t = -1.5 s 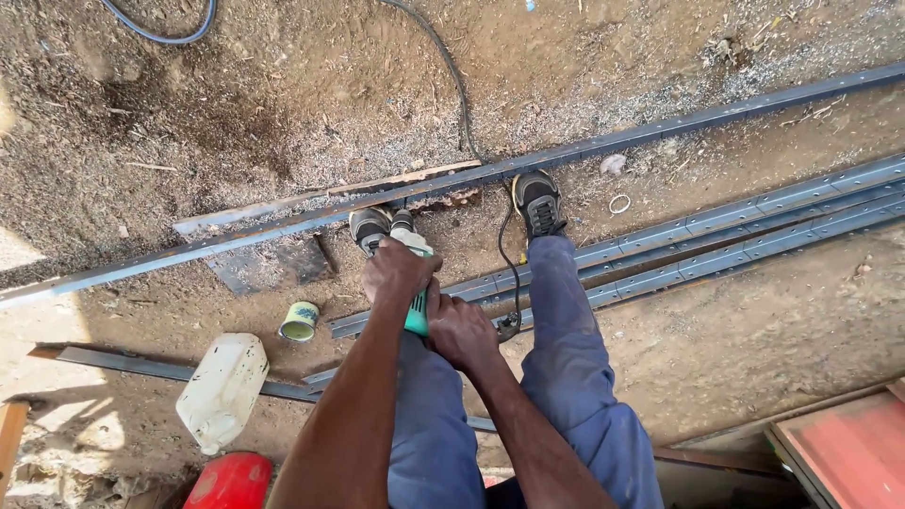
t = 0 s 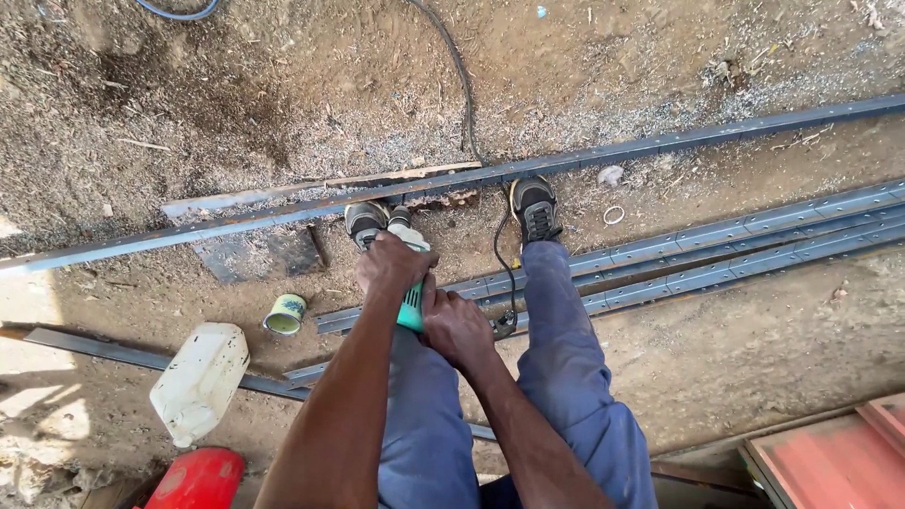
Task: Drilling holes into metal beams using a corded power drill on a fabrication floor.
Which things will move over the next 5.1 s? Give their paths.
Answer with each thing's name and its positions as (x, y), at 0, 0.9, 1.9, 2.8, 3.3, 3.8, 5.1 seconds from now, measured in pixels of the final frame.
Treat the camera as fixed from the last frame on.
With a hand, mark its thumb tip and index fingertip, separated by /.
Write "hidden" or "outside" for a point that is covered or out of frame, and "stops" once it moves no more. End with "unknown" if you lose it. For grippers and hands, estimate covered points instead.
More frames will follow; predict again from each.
green and white corded power drill: (407, 269) (408, 268) (409, 266) (407, 336) (335, 393) (376, 370) (348, 303)
left hand: (439, 263)/(389, 254) (438, 261)/(390, 252) (436, 260)/(391, 253) (433, 332)/(378, 293) (362, 379)/(291, 348) (402, 354)/(338, 327) (364, 300)/(319, 273)
right hand: (426, 319)/(432, 275) (427, 319)/(431, 273) (433, 314)/(432, 272) (426, 408)/(434, 351) (365, 455)/(366, 412) (392, 448)/(402, 385) (367, 362)/(375, 313)

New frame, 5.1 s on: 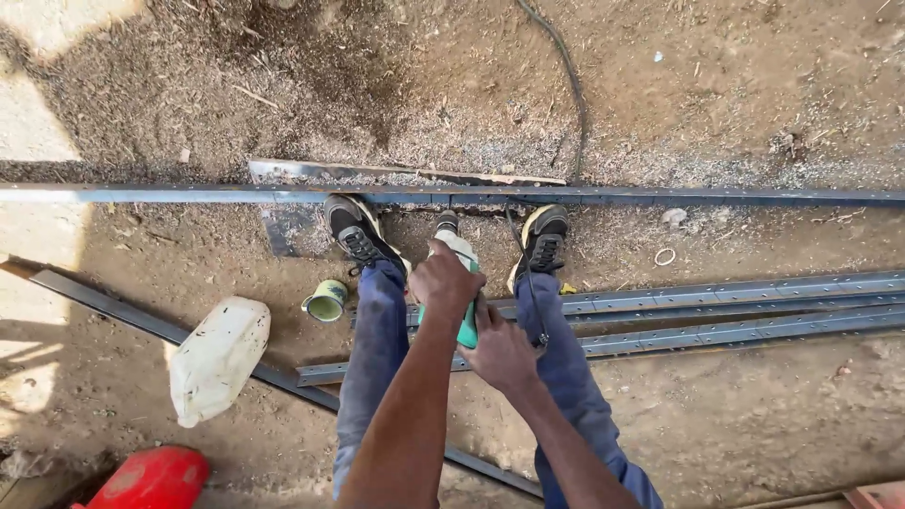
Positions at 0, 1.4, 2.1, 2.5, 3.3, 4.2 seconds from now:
green and white corded power drill: (457, 280) (488, 266) (474, 261) (474, 258) stops
left hand: (480, 278)/(432, 246) (476, 267)/(483, 259) (469, 255)/(476, 256) (469, 260)/(477, 259) (473, 249)/(481, 251) (468, 248)/(477, 249)
right hand: (464, 343)/(479, 295) (506, 319)/(508, 271) (497, 312)/(497, 275) (487, 315)/(498, 282) (482, 309)/(498, 279) (471, 307)/(494, 279)

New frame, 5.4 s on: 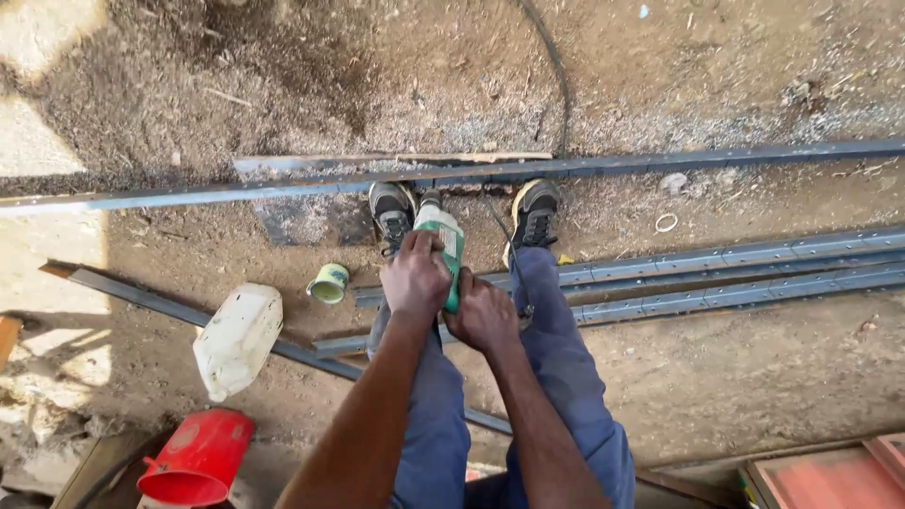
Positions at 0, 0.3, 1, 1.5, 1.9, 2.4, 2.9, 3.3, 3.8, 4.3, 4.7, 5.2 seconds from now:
left hand: (433, 253)/(439, 254) (433, 268)/(437, 263) (431, 259)/(438, 257) (431, 259)/(440, 256) (430, 257)/(439, 254) (430, 259)/(438, 255) (429, 255)/(437, 236) (462, 256)/(414, 243) (464, 250)/(415, 236) (462, 245)/(418, 236) (469, 251)/(419, 236) (463, 258)/(410, 240)

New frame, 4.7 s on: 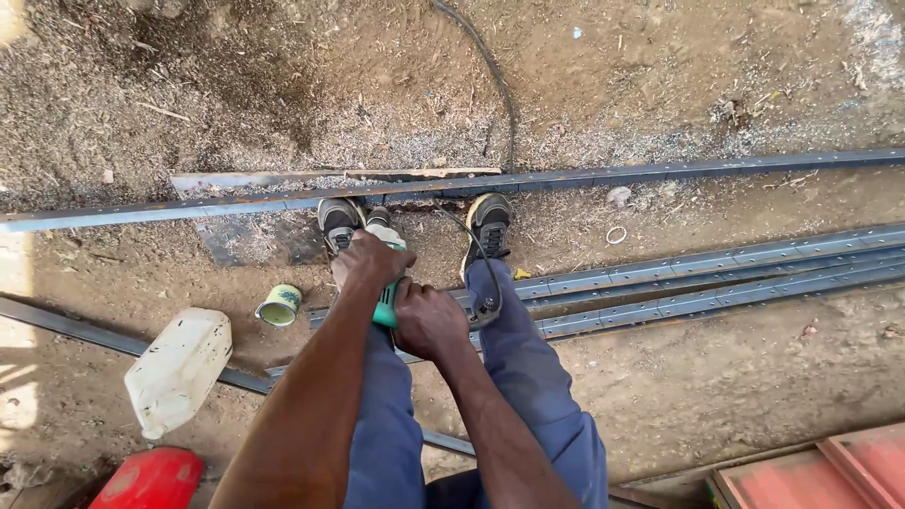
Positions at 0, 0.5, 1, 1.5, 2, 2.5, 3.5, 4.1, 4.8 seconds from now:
green and white corded power drill: (383, 267) (380, 273) (382, 342) (358, 336) (312, 319) (327, 297) (315, 290) (323, 287) (317, 280)
left hand: (414, 263)/(365, 248) (411, 270)/(357, 253) (410, 331)/(350, 311) (359, 331)/(322, 307) (316, 316)/(283, 292) (329, 295)/(298, 274) (298, 287)/(291, 273) (325, 298)/(327, 288) (315, 292)/(326, 285)
right hand: (402, 317)/(410, 283) (394, 330)/(404, 293) (406, 404)/(410, 359) (389, 393)/(390, 346) (337, 376)/(347, 327) (359, 352)/(361, 309) (350, 340)/(358, 297) (353, 337)/(357, 290) (336, 337)/(344, 286)

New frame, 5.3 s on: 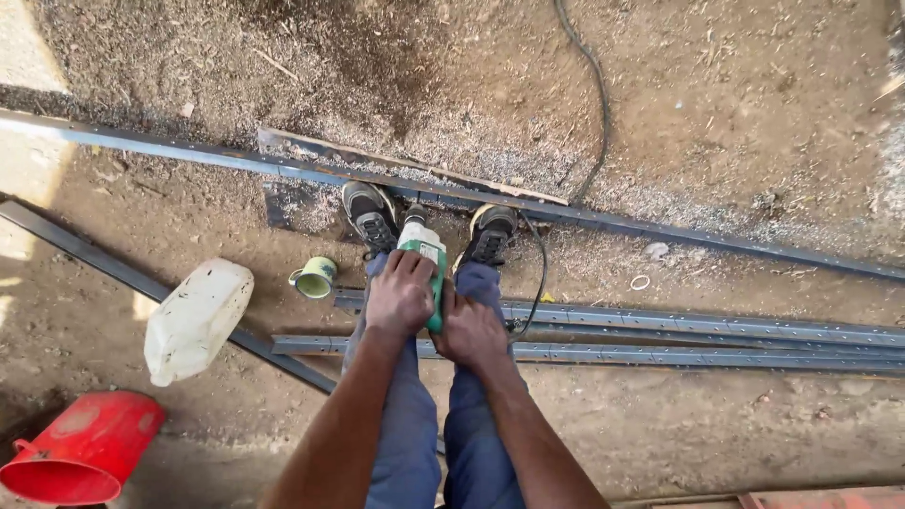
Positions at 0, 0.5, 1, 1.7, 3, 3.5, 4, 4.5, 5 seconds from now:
left hand: (424, 279)/(431, 277) (417, 280)/(428, 276) (406, 276)/(417, 273) (407, 267)/(416, 266) (412, 263)/(416, 266) (427, 262)/(429, 266) (427, 260)/(432, 266) (417, 267)/(422, 272) (407, 274)/(411, 277)
right hand: (432, 329)/(447, 282) (433, 322)/(445, 278) (423, 322)/(437, 278) (424, 318)/(437, 274) (422, 318)/(441, 275) (423, 314)/(446, 279) (422, 314)/(446, 278) (443, 312)/(447, 271) (437, 317)/(439, 274)

